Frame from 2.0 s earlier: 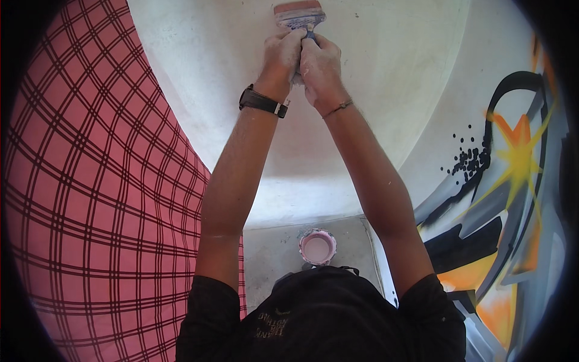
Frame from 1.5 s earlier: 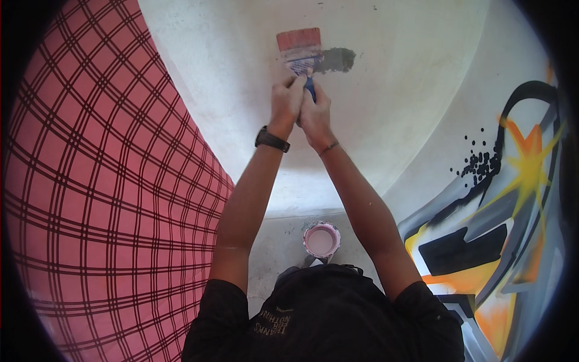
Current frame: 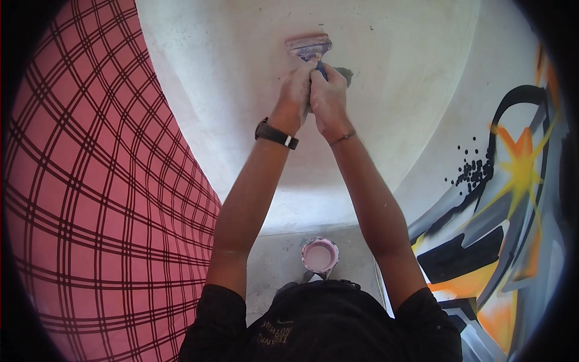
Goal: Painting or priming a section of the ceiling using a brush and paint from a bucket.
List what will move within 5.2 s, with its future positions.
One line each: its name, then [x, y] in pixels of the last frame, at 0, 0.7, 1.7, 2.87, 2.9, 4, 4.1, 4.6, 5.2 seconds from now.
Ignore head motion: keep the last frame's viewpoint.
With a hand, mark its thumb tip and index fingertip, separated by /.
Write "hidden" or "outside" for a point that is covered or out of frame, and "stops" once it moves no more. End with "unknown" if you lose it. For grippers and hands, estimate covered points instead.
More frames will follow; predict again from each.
wide paintbrush with blue handle and red bristles: [311, 53] [303, 92] [315, 106] [330, 91] [328, 97] [308, 130] [306, 117] [321, 63] [332, 42]
left hand: [312, 60]/[322, 65] [303, 113]/[311, 112] [316, 116]/[320, 125] [331, 108]/[338, 111] [329, 115]/[336, 118] [307, 136]/[312, 144] [304, 124]/[309, 132] [318, 72]/[322, 82] [330, 52]/[336, 63]
right hand: [316, 67]/[307, 72] [304, 122]/[299, 116] [319, 122]/[316, 126] [331, 120]/[326, 116] [329, 126]/[324, 122] [308, 140]/[305, 146] [307, 128]/[302, 135] [322, 81]/[315, 89] [335, 60]/[325, 66]

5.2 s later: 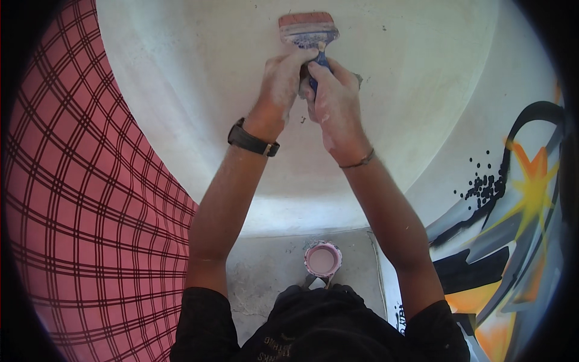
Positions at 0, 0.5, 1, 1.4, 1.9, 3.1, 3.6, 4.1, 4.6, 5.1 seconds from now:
wide paintbrush with blue handle and red bristles: [310, 39] [316, 101] [313, 153] [303, 168] [298, 129] [318, 98] [320, 138] [317, 143] [309, 97] [320, 120]
left hand: [310, 51]/[318, 63] [316, 122]/[322, 131] [315, 167]/[317, 178] [304, 177]/[312, 186] [299, 138]/[304, 148] [326, 123]/[316, 134] [327, 150]/[318, 155] [311, 152]/[303, 159] [308, 127]/[304, 128] [327, 134]/[316, 137]
right hand: [314, 60]/[304, 69] [319, 135]/[316, 130] [315, 181]/[310, 180] [311, 182]/[302, 190] [306, 135]/[297, 139] [329, 118]/[320, 114] [328, 155]/[319, 161] [320, 154]/[313, 154] [319, 117]/[312, 120] [326, 147]/[320, 146]

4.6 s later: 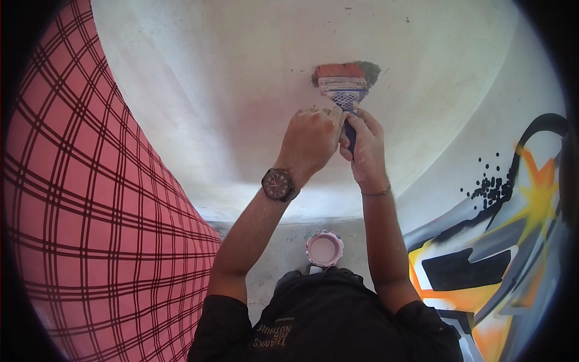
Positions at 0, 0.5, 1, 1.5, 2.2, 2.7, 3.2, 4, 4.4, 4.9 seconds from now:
wide paintbrush with blue handle and red bristles: [344, 91] [349, 114] [348, 126] [336, 83] [341, 148] [344, 120] [339, 86] [327, 115] [320, 154] [321, 125]
left hand: [342, 123]/[336, 122] [358, 130]/[345, 131] [354, 143]/[339, 149] [343, 116]/[331, 121] [342, 167]/[337, 168] [347, 140]/[345, 136] [341, 116]/[341, 105] [333, 139]/[327, 129] [324, 167]/[318, 165] [327, 143]/[323, 144]
right hand: [353, 113]/[345, 115] [350, 142]/[345, 140] [354, 145]/[347, 148] [349, 106]/[336, 104] [345, 159]/[339, 159] [349, 130]/[339, 136] [346, 101]/[334, 105] [334, 133]/[324, 132] [322, 172]/[316, 175] [328, 140]/[319, 146]

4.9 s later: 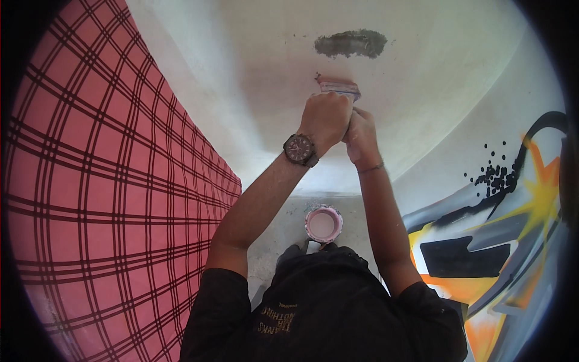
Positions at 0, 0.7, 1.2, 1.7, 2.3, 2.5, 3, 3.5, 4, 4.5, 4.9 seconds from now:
wide paintbrush with blue handle and red bristles: [340, 92] [364, 62] [366, 85] [351, 122] [354, 95] [353, 87] [359, 57] [362, 46] [357, 62] [333, 141] [348, 96]
left hand: [345, 111]/[340, 111] [366, 87]/[364, 85] [366, 109]/[364, 106] [353, 142]/[352, 140] [361, 112]/[361, 108] [364, 104]/[365, 100] [372, 83]/[382, 73] [379, 77]/[383, 71] [364, 86]/[351, 87] [338, 150]/[342, 157] [352, 107]/[361, 114]
right hand: [346, 108]/[337, 113] [371, 82]/[356, 82] [369, 103]/[357, 103] [352, 137]/[345, 138] [355, 111]/[347, 113] [358, 105]/[350, 106] [367, 85]/[363, 88] [371, 77]/[364, 79] [363, 86]/[353, 82] [335, 155]/[338, 149] [352, 113]/[349, 107]

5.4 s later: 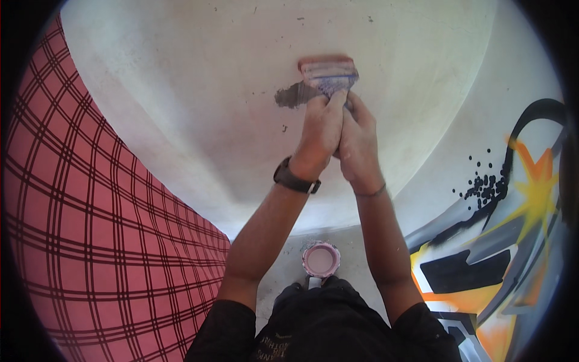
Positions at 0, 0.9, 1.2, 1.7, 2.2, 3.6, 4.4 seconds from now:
wide paintbrush with blue handle and red bristles: [330, 80] [336, 107] [334, 139] [328, 173] [315, 102] [303, 179] [305, 151]
left hand: [342, 91]/[352, 106] [343, 121]/[349, 136] [340, 150]/[346, 161] [332, 180]/[338, 185] [320, 115]/[332, 120] [308, 186]/[314, 192] [309, 160]/[317, 171]
right hand: [343, 101]/[333, 94] [342, 131]/[337, 123] [340, 158]/[336, 152] [332, 183]/[327, 181] [320, 123]/[315, 115] [307, 191]/[305, 186] [309, 165]/[304, 160]

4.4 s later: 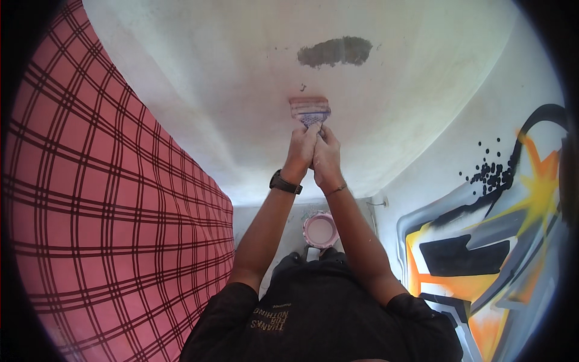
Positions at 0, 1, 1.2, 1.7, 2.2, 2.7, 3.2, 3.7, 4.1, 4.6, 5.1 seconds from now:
wide paintbrush with blue handle and red bristles: [311, 114] [318, 32] [316, 67] [315, 128] [314, 157] [319, 93] [334, 24] [347, 56] [339, 124] [337, 151] [368, 73]
left hand: [316, 124]/[323, 135] [327, 48]/[335, 60] [322, 82]/[331, 94] [320, 138]/[325, 145] [320, 160]/[324, 168] [324, 103]/[332, 114] [344, 38]/[356, 49] [353, 73]/[360, 84] [342, 135]/[348, 143] [341, 154]/[345, 162] [377, 85]/[382, 95]
right hand: [315, 129]/[310, 125] [325, 58]/[318, 49] [322, 92]/[318, 83] [319, 144]/[316, 139] [317, 167]/[312, 164] [322, 110]/[317, 105] [341, 49]/[331, 41] [354, 80]/[348, 71] [343, 141]/[339, 134] [339, 160]/[334, 157] [375, 89]/[366, 85]

